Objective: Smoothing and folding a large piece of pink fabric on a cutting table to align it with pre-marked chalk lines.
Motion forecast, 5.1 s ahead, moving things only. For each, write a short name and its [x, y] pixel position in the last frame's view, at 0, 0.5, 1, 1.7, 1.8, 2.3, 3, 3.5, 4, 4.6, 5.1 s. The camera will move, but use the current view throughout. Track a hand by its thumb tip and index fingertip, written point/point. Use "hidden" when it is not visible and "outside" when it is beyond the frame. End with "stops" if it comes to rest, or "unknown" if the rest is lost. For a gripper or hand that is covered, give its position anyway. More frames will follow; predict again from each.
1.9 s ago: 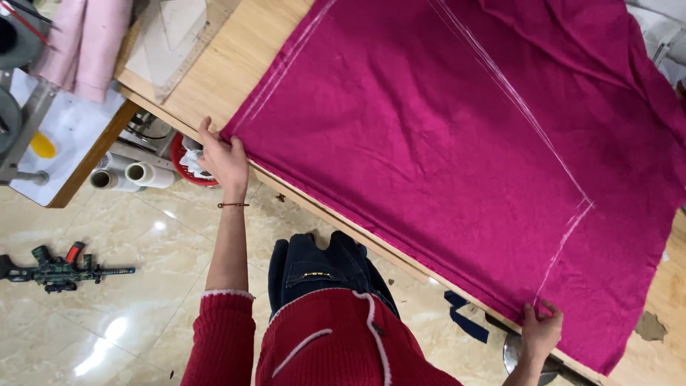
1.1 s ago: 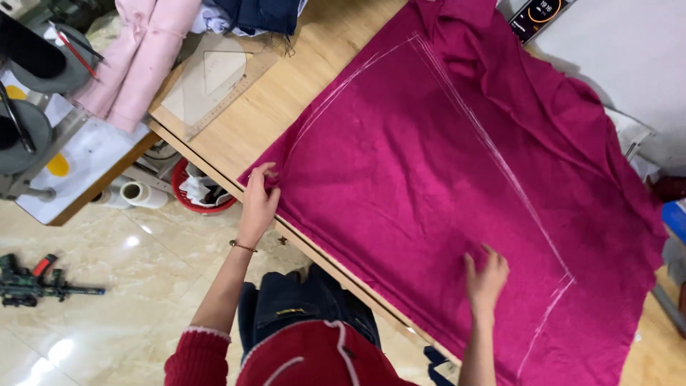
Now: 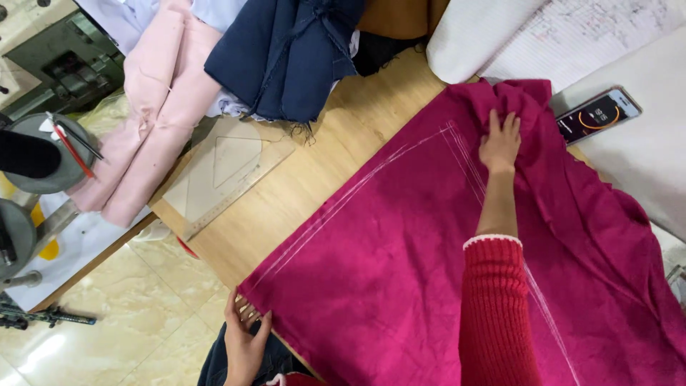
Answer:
magenta fabric with chalk lines: [439, 273] [431, 271] [431, 270] [429, 268] [428, 268] [427, 270] [432, 265] stops
left hand: [270, 314]/[237, 288] [270, 322]/[236, 293] [281, 321]/[284, 304] [324, 305]/[324, 294] [344, 313]/[343, 296] [316, 279]/[306, 255] [310, 229]/[295, 212] [309, 219]/[301, 216] [312, 221]/[303, 213] [312, 222]/[306, 219] [312, 219]/[305, 213]
right hand: [486, 137]/[494, 109] [425, 137]/[421, 126] [427, 131]/[429, 130] [369, 223]/[357, 225] [359, 258]/[350, 255] [339, 208]/[334, 197] [407, 142]/[408, 135] [445, 135]/[452, 127] [433, 129]/[437, 118] [427, 133]/[432, 129] [423, 134]/[423, 126]

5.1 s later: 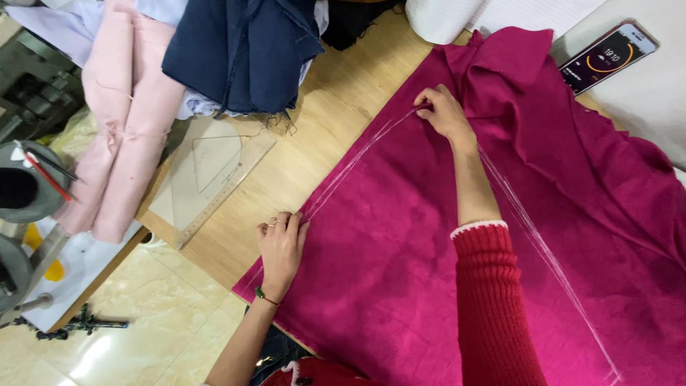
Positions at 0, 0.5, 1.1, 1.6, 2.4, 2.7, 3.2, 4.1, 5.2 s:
magenta fabric with chalk lines: [434, 252] [435, 250] [427, 247] [439, 255] [470, 292] [471, 299] [468, 303] [463, 292] [456, 281]
left hand: [307, 223]/[300, 217] [308, 225]/[303, 227] [301, 219]/[296, 221] [348, 258]/[345, 239] [431, 316]/[436, 292] [451, 339]/[457, 317] outside [383, 385]/[408, 374] [330, 351]/[309, 326]
right hand: [417, 113]/[416, 104] [438, 105]/[437, 99] [415, 101]/[415, 92] [467, 151]/[482, 147] [572, 293]/[591, 300] [590, 336]/[614, 346] [604, 366]/[622, 376] [547, 256]/[565, 251] [514, 197]/[521, 191]

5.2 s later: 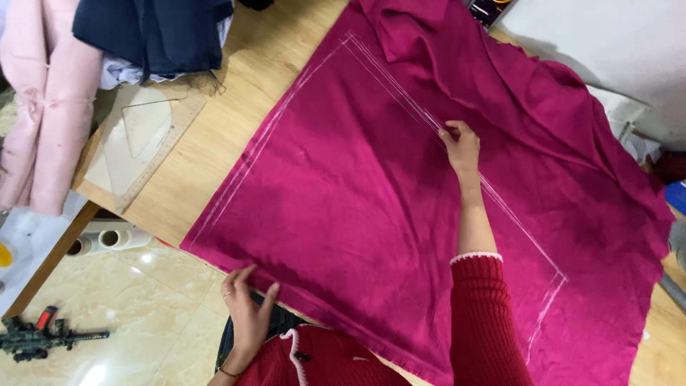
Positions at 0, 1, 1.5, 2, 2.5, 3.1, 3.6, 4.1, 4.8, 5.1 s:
magenta fabric with chalk lines: [391, 209] [375, 198] [377, 198] [369, 199] [373, 224] [409, 239] [411, 247] [417, 254] [416, 251] [414, 243]
left hand: [277, 287]/[254, 267] [234, 270]/[215, 263] [212, 257]/[196, 257] [201, 250]/[179, 248] [240, 272]/[221, 267] [316, 312]/[322, 294] [328, 317]/[332, 298] [335, 321]/[338, 304] [324, 319]/[327, 301] [288, 297]/[284, 280]
right hand: [441, 129]/[446, 123] [414, 85]/[420, 90] [403, 73]/[405, 71] [360, 130]/[366, 110] [383, 284]/[390, 267] outside outside outside outside outside

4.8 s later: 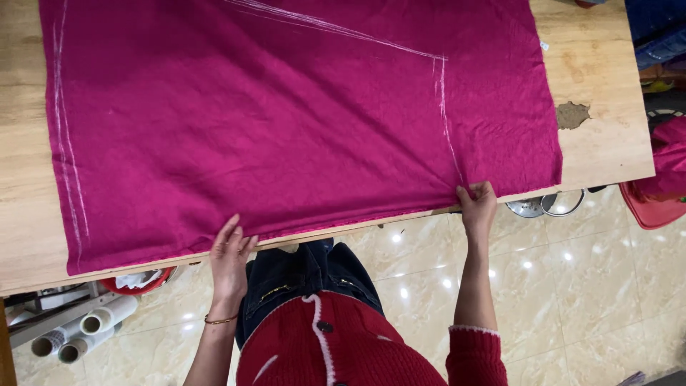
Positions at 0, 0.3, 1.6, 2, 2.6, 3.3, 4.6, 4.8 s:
magenta fabric with chalk lines: [284, 118] [277, 112] [254, 121] [246, 128] [251, 113] [293, 111] [310, 91] [308, 92]
left hand: [238, 230]/[234, 215] [194, 236]/[183, 226] [113, 250]/[68, 235] [99, 255]/[48, 244] [83, 265]/[29, 262] [310, 129]/[306, 106] [381, 54]/[387, 40] [391, 61]/[403, 40]
right hand: [461, 188]/[471, 187] [456, 190]/[466, 187] [458, 181]/[463, 173] [469, 183]/[471, 174] [463, 181]/[467, 171] [365, 161]/[370, 139] [426, 128]/[441, 114] [436, 133]/[449, 118]

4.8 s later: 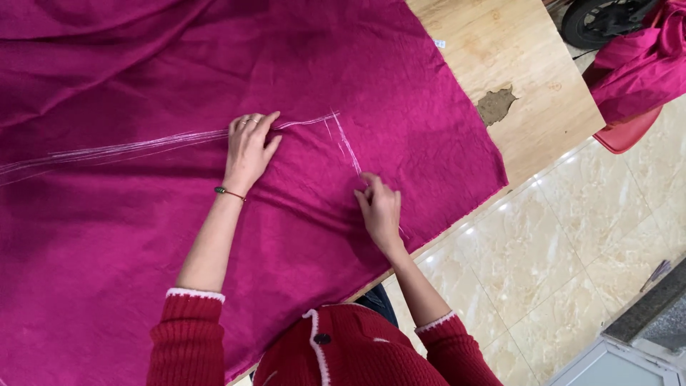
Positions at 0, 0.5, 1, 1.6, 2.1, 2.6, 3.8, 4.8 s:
magenta fabric with chalk lines: [198, 225] [200, 218] [197, 221] [201, 224] [201, 225] [196, 224] [234, 192] [215, 219]
left hand: [278, 138]/[279, 114] [308, 183]/[334, 159] [272, 220]/[288, 213] [326, 114]/[331, 108] [282, 121]/[277, 117] [291, 123]/[285, 113] [309, 107]/[312, 106] [310, 119]/[307, 110]
right hand: [356, 194]/[363, 176] [334, 226]/[333, 218] [342, 238]/[341, 232] [362, 221]/[363, 210] [382, 219]/[387, 210] [383, 223]/[384, 212] [396, 223]/[393, 215] [393, 229]/[402, 210]

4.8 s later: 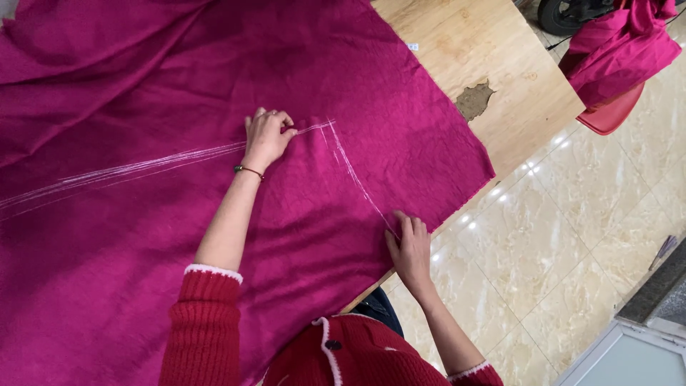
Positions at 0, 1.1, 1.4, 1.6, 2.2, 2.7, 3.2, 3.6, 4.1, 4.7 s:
magenta fabric with chalk lines: [209, 241] [201, 263] [192, 273] [190, 276] [195, 267] [218, 250] [184, 280] [150, 296] [103, 330] [83, 324]
left hand: [295, 133]/[292, 126] [340, 318]/[328, 282] [337, 319]/[322, 292] [331, 312]/[318, 294] [284, 208]/[270, 194] [275, 207]/[257, 194] [118, 331]/[91, 336] [83, 381]/[51, 380] outside outside
right hand: [387, 235]/[394, 215] [390, 230]/[393, 214] [288, 274]/[276, 251] [267, 227]/[267, 197] [328, 171]/[344, 153] [351, 134]/[361, 121] [160, 272]/[148, 251] [99, 219]/[95, 196] outside outside

